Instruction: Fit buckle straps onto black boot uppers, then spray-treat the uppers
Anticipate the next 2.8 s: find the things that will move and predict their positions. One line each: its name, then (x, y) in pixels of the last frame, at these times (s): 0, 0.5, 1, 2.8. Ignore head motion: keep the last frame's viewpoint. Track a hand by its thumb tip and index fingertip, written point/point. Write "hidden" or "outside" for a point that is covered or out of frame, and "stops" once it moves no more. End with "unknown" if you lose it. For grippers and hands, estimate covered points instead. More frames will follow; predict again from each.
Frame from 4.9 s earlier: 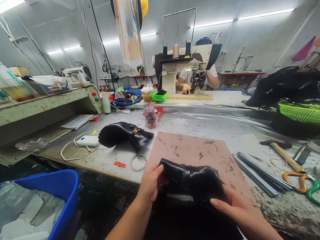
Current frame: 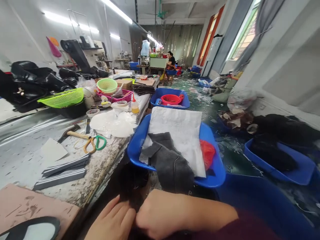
black fabric boot lining: hidden (165, 218) (134, 208) (20, 236)
right hand: (142, 236)/(142, 229) (153, 217)/(153, 205) (120, 187)/(129, 183) outside

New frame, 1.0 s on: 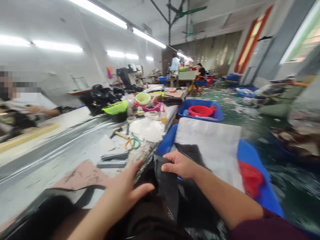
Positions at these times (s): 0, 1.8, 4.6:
black leather boot upper with gold buckle: (47, 213) (47, 213) outside
black fabric boot lining: (170, 190) (111, 179) hidden
left hand: (144, 187)/(140, 166) (102, 181)/(102, 174) outside
right hand: (162, 169)/(164, 173) (102, 146)/(105, 142) outside

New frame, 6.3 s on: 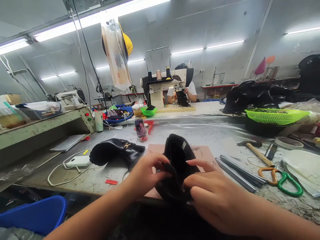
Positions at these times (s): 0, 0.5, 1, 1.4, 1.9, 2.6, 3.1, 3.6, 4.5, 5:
black leather boot upper with gold buckle: (175, 177) (179, 178) (179, 176) (180, 174) (181, 175) (179, 176) (193, 184) (193, 196) (194, 202) (190, 200)
black fabric boot lining: (178, 162) (180, 161) (181, 153) (181, 152) (180, 153) (182, 155) (193, 162) (193, 171) (191, 175) (187, 174)
left hand: (170, 174)/(169, 168) (172, 161)/(176, 164) (177, 163)/(175, 156) (178, 160)/(177, 155) (179, 159)/(178, 158) (180, 165)/(171, 169) (191, 187)/(183, 191) (182, 200)/(190, 204) (174, 190)/(173, 193) (174, 191)/(182, 185)
right hand: (198, 194)/(202, 209) (192, 168)/(207, 176) (192, 160)/(200, 163) (192, 153)/(199, 159) (193, 156)/(200, 160) (190, 156)/(199, 161) (198, 176)/(209, 188) (197, 185)/(209, 194) unknown

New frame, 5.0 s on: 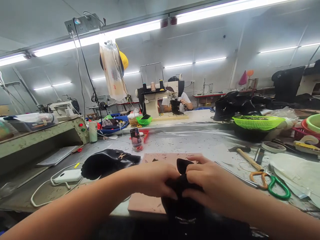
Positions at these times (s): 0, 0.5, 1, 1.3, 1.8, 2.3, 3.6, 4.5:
black leather boot upper with gold buckle: (184, 210) (180, 215) (183, 205) (183, 202) (188, 196) (192, 193) (189, 205) (187, 207)
black fabric boot lining: (181, 183) (182, 191) (186, 179) (183, 180) (191, 174) (194, 170) (193, 189) (183, 179)
left hand: (169, 202)/(176, 195) (168, 206)/(179, 202) (175, 192)/(176, 190) (172, 192)/(191, 184) (183, 183)/(184, 182) (188, 178)/(182, 179) (191, 192)/(191, 199) (185, 189)/(179, 199)
right hand: (187, 191)/(192, 194) (192, 190)/(204, 198) (201, 187)/(212, 193) (195, 183)/(203, 193) (198, 182)/(197, 185) (196, 173)/(197, 179) (202, 215)/(189, 208) (186, 180)/(197, 186)

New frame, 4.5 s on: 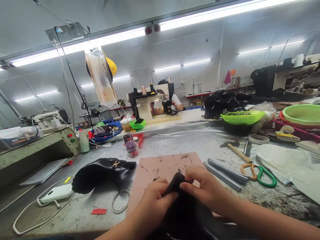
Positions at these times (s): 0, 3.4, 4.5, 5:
black leather boot upper with gold buckle: (182, 212) (178, 204) (181, 181) (184, 166)
right hand: (180, 183)/(191, 188) (194, 204)/(187, 202) (198, 198)/(195, 197) (210, 201)/(202, 194)

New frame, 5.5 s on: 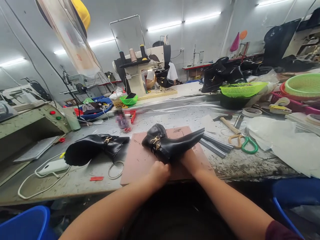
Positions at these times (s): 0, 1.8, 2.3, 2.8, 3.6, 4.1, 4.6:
black leather boot upper with gold buckle: (169, 145) (167, 138) (167, 138) (167, 141) (168, 144) (161, 151) (160, 144)
left hand: (166, 167)/(166, 169) (159, 158)/(161, 156) (161, 158)/(162, 155) unknown

